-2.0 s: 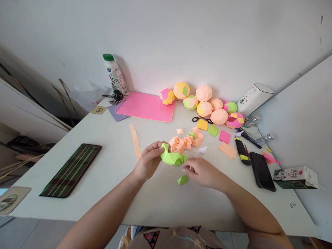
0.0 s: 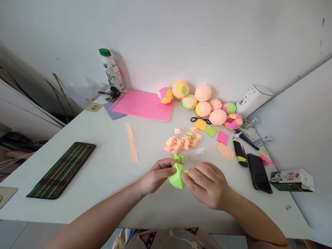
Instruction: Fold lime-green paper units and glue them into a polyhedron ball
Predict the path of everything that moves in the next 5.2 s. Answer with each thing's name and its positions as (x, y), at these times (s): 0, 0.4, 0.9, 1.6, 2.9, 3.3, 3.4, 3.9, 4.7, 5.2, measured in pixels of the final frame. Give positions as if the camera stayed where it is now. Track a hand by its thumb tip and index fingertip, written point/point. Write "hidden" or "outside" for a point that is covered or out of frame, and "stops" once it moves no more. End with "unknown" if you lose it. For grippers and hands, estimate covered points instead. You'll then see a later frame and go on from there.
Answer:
partly built lime-green paper ball: (176, 178) (178, 179) (177, 177) (178, 182) (179, 179) (179, 178) (179, 177) (180, 172) (180, 171) (178, 170)
folded lime-green paper unit: (185, 172) (186, 167) (186, 172) (185, 166) (185, 164) (185, 165) (184, 165) (183, 165) (182, 165) hidden
right hand: (189, 177)/(184, 179) (188, 175)/(183, 178) (195, 175)/(186, 174) (194, 169)/(185, 166) (190, 162)/(192, 170) (188, 164)/(191, 172) (188, 164)/(189, 172) (186, 165)/(188, 172) stops

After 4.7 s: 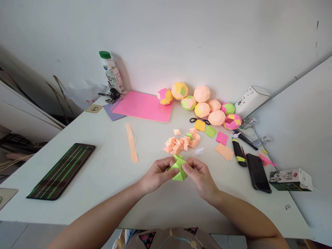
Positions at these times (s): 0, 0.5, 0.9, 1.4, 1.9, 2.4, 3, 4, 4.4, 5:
partly built lime-green paper ball: (178, 171) (177, 170) (173, 175) (163, 166) (167, 174) (169, 176) (170, 176) (194, 169) stops
folded lime-green paper unit: hidden hidden hidden (176, 159) (176, 164) (180, 165) (183, 162) (204, 146) (209, 145) (207, 147)
left hand: (179, 169)/(175, 175) (178, 163)/(175, 169) (177, 168)/(170, 172) (166, 160)/(161, 165) (170, 171)/(164, 171) (172, 172)/(166, 172) (171, 175)/(167, 174) (198, 163)/(191, 166) stops
right hand: (184, 163)/(187, 172) (182, 165)/(186, 172) (179, 172)/(181, 175) (178, 164)/(180, 157) (181, 165)/(181, 167) (183, 163)/(184, 164) (187, 160)/(188, 164) (211, 147)/(203, 149) (216, 147)/(207, 147) (209, 151)/(205, 154)

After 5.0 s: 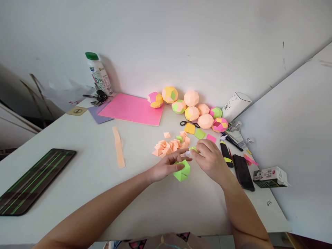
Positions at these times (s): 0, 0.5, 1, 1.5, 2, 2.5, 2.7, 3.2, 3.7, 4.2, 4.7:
partly built lime-green paper ball: (182, 171) (182, 171) (181, 170) (179, 174) (179, 174) (179, 175) (176, 179) (171, 177) stops
folded lime-green paper unit: (194, 149) (192, 152) (202, 151) (192, 162) (190, 164) (190, 166) (192, 166) (183, 165) (183, 165) (178, 168) (177, 169)
left hand: (185, 165)/(180, 168) (185, 165)/(180, 168) (185, 164)/(178, 167) (183, 169)/(177, 171) (181, 172)/(175, 173) (182, 173)/(180, 171) (180, 178)/(180, 176) (174, 175)/(172, 173) (173, 175)/(171, 173) (173, 173)/(170, 174) (173, 174)/(180, 160)
right hand: (196, 152)/(193, 156) (201, 152)/(195, 156) (207, 151)/(203, 149) (200, 167)/(188, 169) (194, 171)/(186, 174) (200, 168)/(191, 169) (198, 164)/(195, 169) (186, 160)/(183, 165) (186, 160)/(183, 165) (183, 163)/(181, 168) (180, 165)/(179, 171)

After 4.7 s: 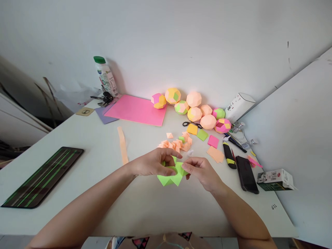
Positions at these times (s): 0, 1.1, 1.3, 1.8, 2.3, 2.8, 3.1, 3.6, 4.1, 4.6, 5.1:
partly built lime-green paper ball: (171, 175) (172, 182) (173, 172) (170, 163) (160, 161) (150, 154) (152, 153) (154, 153) (157, 158) stops
folded lime-green paper unit: hidden (164, 168) (164, 168) hidden hidden hidden (166, 168) (165, 169) (173, 162) (170, 165) (171, 165)
left hand: (175, 173)/(182, 160) (172, 179)/(182, 161) (160, 154)/(160, 158) (171, 178)/(176, 174) (164, 166)/(164, 168) (153, 162)/(154, 163) (156, 158)/(158, 157) (157, 159)/(160, 157) (159, 167)/(164, 163) stops
right hand: (182, 164)/(181, 170) (176, 177)/(182, 180) (180, 170)/(183, 175) (175, 168)/(179, 173) (174, 168)/(169, 171) (162, 174)/(156, 171) (169, 172)/(163, 163) (169, 169)/(169, 172) (177, 163)/(176, 168) (174, 164)/(174, 171) (174, 163)/(173, 169)

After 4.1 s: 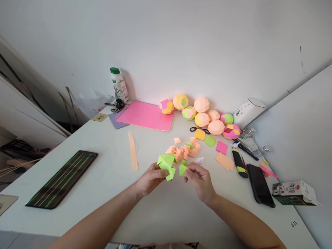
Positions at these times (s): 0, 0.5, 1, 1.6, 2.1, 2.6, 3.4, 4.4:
folded lime-green paper unit: (183, 170) (180, 173) (180, 173) (178, 174) (177, 175) (176, 175) (176, 175) hidden
left hand: (169, 174)/(174, 171) (171, 176)/(175, 173) (170, 175)/(175, 173) (172, 176)/(175, 174) (172, 176)/(173, 176) (174, 174)/(176, 172) (175, 174)/(176, 174) (176, 175)/(178, 176)
right hand: (186, 171)/(185, 176) (183, 172)/(183, 179) (183, 171)/(182, 177) (183, 172)/(182, 179) (181, 173)/(183, 181) (181, 173)/(183, 181) (180, 175)/(183, 182) (179, 176)/(178, 177)

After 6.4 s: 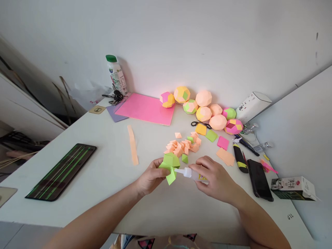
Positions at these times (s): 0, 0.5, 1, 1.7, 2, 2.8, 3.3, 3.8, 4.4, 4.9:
partly built lime-green paper ball: (170, 167) (170, 166) (170, 166) (169, 165) (165, 161) (165, 160) (165, 158) (170, 158) (171, 160) (168, 154)
folded lime-green paper unit: (185, 158) (185, 158) (185, 158) (185, 158) (185, 158) (186, 158) (180, 165) (187, 164) (188, 165) (181, 161)
small white glue bottle: (196, 175) (196, 174) (196, 176) (204, 161) (208, 155) (211, 155) (211, 155) (211, 155) (211, 155) (208, 158)
left hand: (171, 172)/(176, 167) (171, 171)/(175, 167) (170, 171)/(173, 168) (167, 171)/(170, 170) (162, 166)/(163, 166) (165, 171)/(169, 164) (165, 167)/(171, 162) (168, 166)/(174, 160) (168, 164)/(173, 155) (167, 160)/(174, 151)
right hand: (200, 177)/(188, 169) (201, 174)/(188, 167) (203, 175)/(190, 168) (200, 165)/(199, 157) (200, 161)/(202, 154) (187, 162)/(186, 158) (183, 165)/(180, 164) (190, 168)/(186, 167) (192, 174)/(189, 170) (202, 161)/(203, 154)

